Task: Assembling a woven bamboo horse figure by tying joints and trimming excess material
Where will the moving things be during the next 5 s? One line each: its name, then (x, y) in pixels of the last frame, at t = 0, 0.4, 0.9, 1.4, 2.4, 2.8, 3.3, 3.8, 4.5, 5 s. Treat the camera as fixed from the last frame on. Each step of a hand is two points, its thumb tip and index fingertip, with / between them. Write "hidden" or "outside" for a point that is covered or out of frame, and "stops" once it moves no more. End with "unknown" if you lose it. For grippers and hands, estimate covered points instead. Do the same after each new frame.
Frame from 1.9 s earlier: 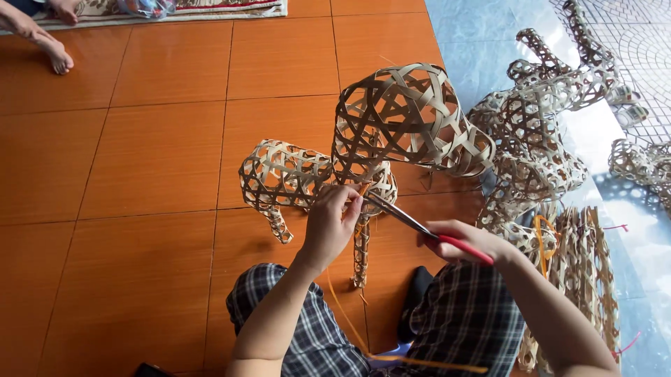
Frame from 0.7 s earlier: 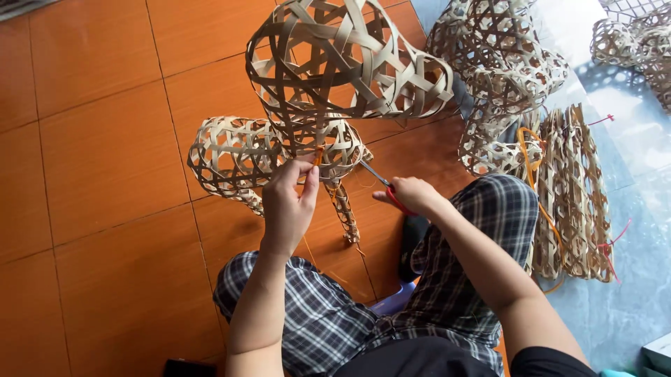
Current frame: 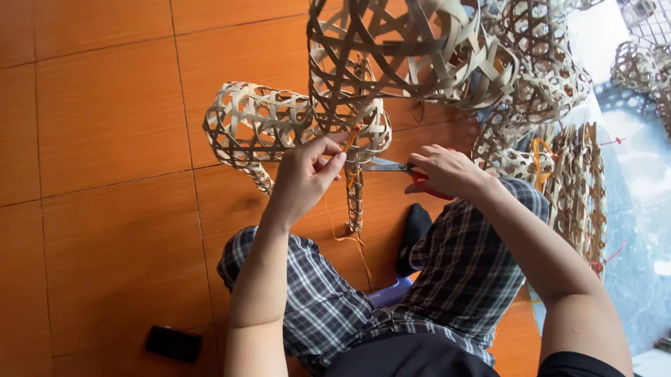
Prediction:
woven bamboo horse figure: (344, 94) (344, 91) (347, 110) (347, 110) (354, 112) (352, 110) (350, 111) (346, 112) (354, 114) (353, 111)
red-handled scissors: (407, 169) (398, 161) (398, 192) (441, 191) stops
orange tying strip: (330, 220) (342, 151) (344, 182) (363, 184) (362, 176) (405, 218) (412, 216) (380, 225) (404, 232) (406, 242)
left hand: (343, 156)/(345, 157) (341, 160)/(346, 162) (342, 194)/(346, 191) (334, 187)/(339, 175) (348, 166)/(353, 173) (344, 163)/(343, 162) (360, 174)/(363, 175) (359, 175)/(360, 175) (357, 184)/(364, 181) (362, 186)/(363, 187)
right hand: (410, 189)/(413, 162) (401, 175)/(406, 166) (397, 203)/(401, 204) (382, 200)/(386, 202) (362, 170)/(361, 182) (361, 163)/(361, 178) (370, 167)/(363, 149) (380, 190)/(369, 155) (376, 173)/(375, 174) (371, 182)/(372, 183)

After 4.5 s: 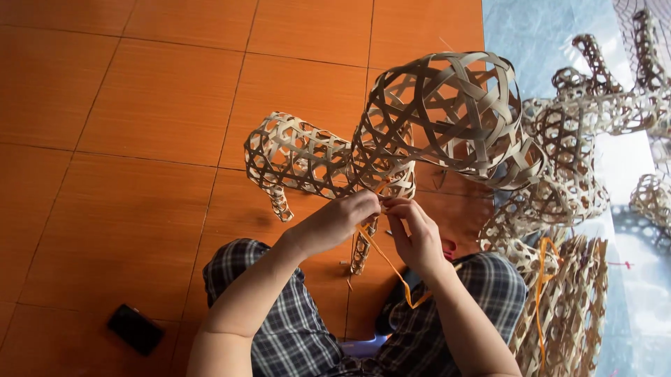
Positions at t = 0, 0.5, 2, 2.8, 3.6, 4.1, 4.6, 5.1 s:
woven bamboo horse figure: (383, 152) (380, 151) (397, 145) (396, 137) (384, 140) (382, 140) (382, 139) (394, 148)
orange tying strip: (398, 274) (398, 284) (372, 297) (372, 307) (490, 234) (455, 195) (373, 234) (372, 242)
left hand: (367, 216)/(374, 215) (371, 219)/(371, 221) (385, 212)/(393, 211) (389, 196)/(394, 192) (385, 200)/(391, 195) (371, 194)/(380, 191) (373, 204)/(368, 207) (391, 208)/(374, 213)
right hand: (387, 210)/(386, 211) (381, 218)/(381, 219) (408, 197)/(409, 205) (401, 201)/(401, 204) (392, 201)/(388, 201) (386, 207)/(379, 202) (405, 183)/(406, 183) (378, 236)/(378, 243)

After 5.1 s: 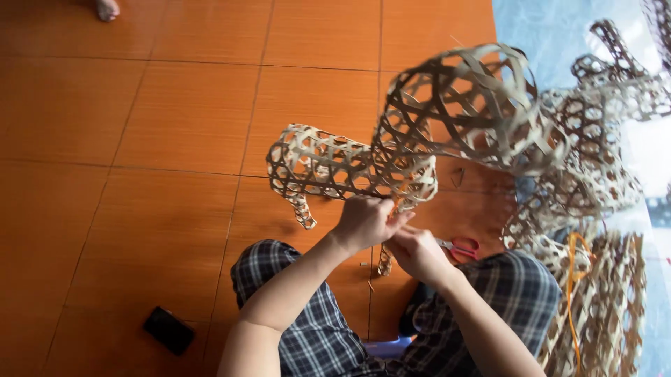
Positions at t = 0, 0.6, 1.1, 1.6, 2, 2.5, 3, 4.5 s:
woven bamboo horse figure: (404, 152) (407, 134) (407, 131) (413, 125) (420, 119) (412, 126) (402, 119) (379, 110)
red-handled scissors: (451, 246) (451, 246) (447, 243) (446, 240) (411, 228) (372, 197) (424, 247) (428, 243)
orange tying strip: (386, 246) (370, 263) (361, 239) (382, 278) (371, 275) (382, 248) (351, 298) (365, 314)
left hand: (403, 211)/(386, 217) (378, 187)/(372, 189) (370, 184)/(362, 188) (376, 179)/(371, 177) (378, 167)/(379, 172) (376, 177)/(377, 183) (385, 273)/(372, 268) (351, 190)/(332, 169)
right hand: (391, 240)/(392, 246) (404, 249)/(412, 250) (460, 251)/(463, 241) (460, 252)/(455, 245) (454, 237)/(446, 242) (405, 206)/(401, 212) (428, 261)/(431, 254) (378, 191)/(392, 170)

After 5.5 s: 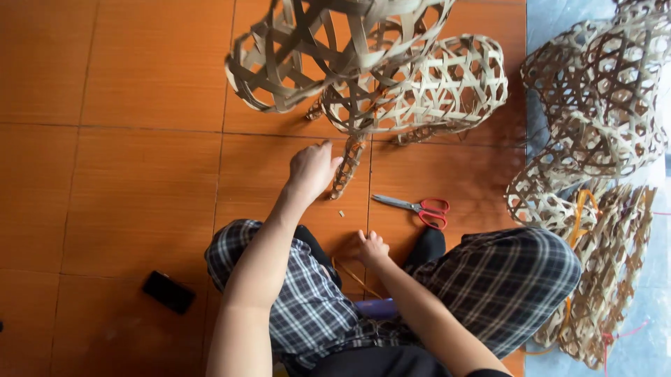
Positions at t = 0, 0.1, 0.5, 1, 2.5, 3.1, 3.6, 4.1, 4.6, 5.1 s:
woven bamboo horse figure: (372, 73) (372, 73) (372, 73) (372, 73) (372, 73) (359, 86) (357, 81) (340, 87) (347, 82) (355, 83)
orange tying strip: (356, 279) (356, 279) (356, 279) (345, 271) (435, 272) (446, 259) (445, 278) (440, 214) (440, 213) (438, 223)
left hand: (340, 161)/(330, 149) (337, 166)/(326, 157) (327, 184)/(318, 168) (332, 187)/(326, 165) (356, 192)/(359, 199) (335, 159)/(332, 150) (345, 155)/(335, 144) (341, 154)/(332, 145) (346, 153)/(337, 147) (345, 152)/(340, 149)
right hand: (354, 253)/(361, 233) (364, 252)/(362, 240) (382, 236)/(382, 234) (339, 273)/(337, 274) (367, 194)/(366, 190) (381, 163)/(382, 162) (380, 167)/(381, 165) (366, 173)/(371, 168) (370, 174)/(374, 169) (375, 169)/(373, 168)

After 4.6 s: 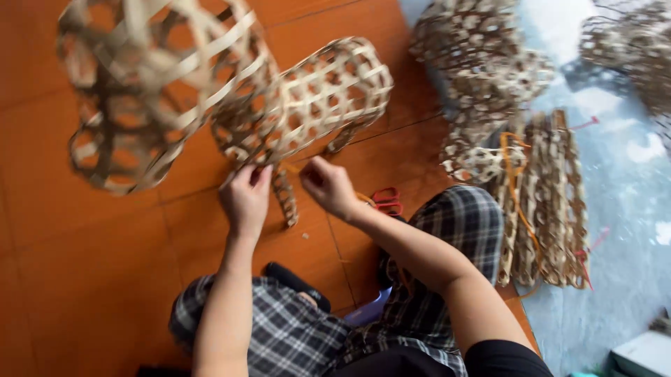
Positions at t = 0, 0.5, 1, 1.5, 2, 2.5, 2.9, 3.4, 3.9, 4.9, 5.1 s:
woven bamboo horse figure: (250, 103) (255, 102) (258, 105) (261, 106) (261, 106) (250, 111) (254, 111) (280, 108) (300, 95) (298, 111) (299, 115)
orange tying strip: (365, 199) (367, 209) (395, 265) (391, 264) (392, 263) (392, 260) (411, 280) (408, 278) (395, 255) hidden hidden
left hand: (271, 170)/(260, 167) (267, 170)/(261, 169) (284, 178)/(263, 167) (278, 183)/(271, 174) (275, 185)/(270, 172) (286, 181)/(278, 171) (285, 180)/(281, 168) (309, 165)/(305, 161) (284, 182)/(264, 163) (276, 162)/(257, 151) (279, 163)/(258, 151)
right hand: (302, 181)/(303, 176) (302, 176)/(299, 176) (302, 173)/(303, 174) (305, 177)/(304, 177) (306, 177)/(304, 177) (310, 176)/(309, 175) (314, 175)/(313, 176) (310, 190)/(316, 171) (327, 168)/(331, 153) (373, 215)/(379, 195) (322, 190)/(331, 169)

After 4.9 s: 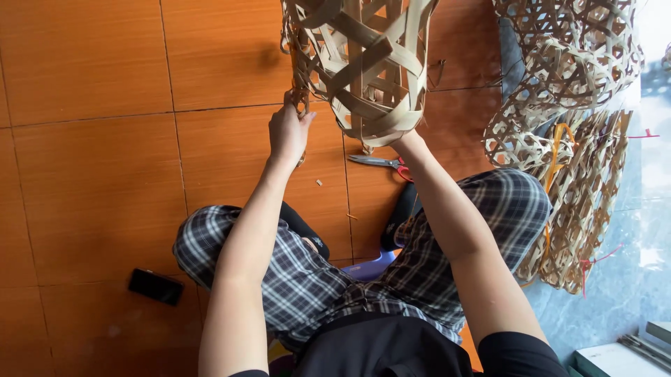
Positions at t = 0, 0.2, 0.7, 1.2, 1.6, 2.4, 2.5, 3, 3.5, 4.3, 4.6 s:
woven bamboo horse figure: (354, 58) (352, 62) (342, 57) (306, 32) (303, 48) (289, 63) (289, 63) (291, 71) (293, 72) (296, 69) (299, 66)
orange tying strip: hidden hidden hidden (329, 129) (322, 141) (408, 224) (410, 218) (341, 144) (340, 148) (338, 141) (409, 230)
left hand: (316, 113)/(297, 94) (317, 113)/(296, 95) (315, 117)/(293, 98) (279, 110)/(259, 95) (282, 127)/(266, 109) (308, 155)/(308, 159) (291, 149)/(293, 150) (300, 153)/(297, 139) (307, 148)/(313, 156) (308, 147)/(311, 137) (312, 151)/(310, 138)
right hand: (409, 194)/(419, 174) (360, 155)/(374, 134) (347, 134)/(360, 114) (316, 160)/(336, 139) (315, 171)/(331, 155) (346, 151)/(345, 149) (354, 148)/(355, 145) (355, 150)/(355, 151) (350, 153)/(350, 152) (350, 141)/(346, 139) (346, 139)/(345, 139)

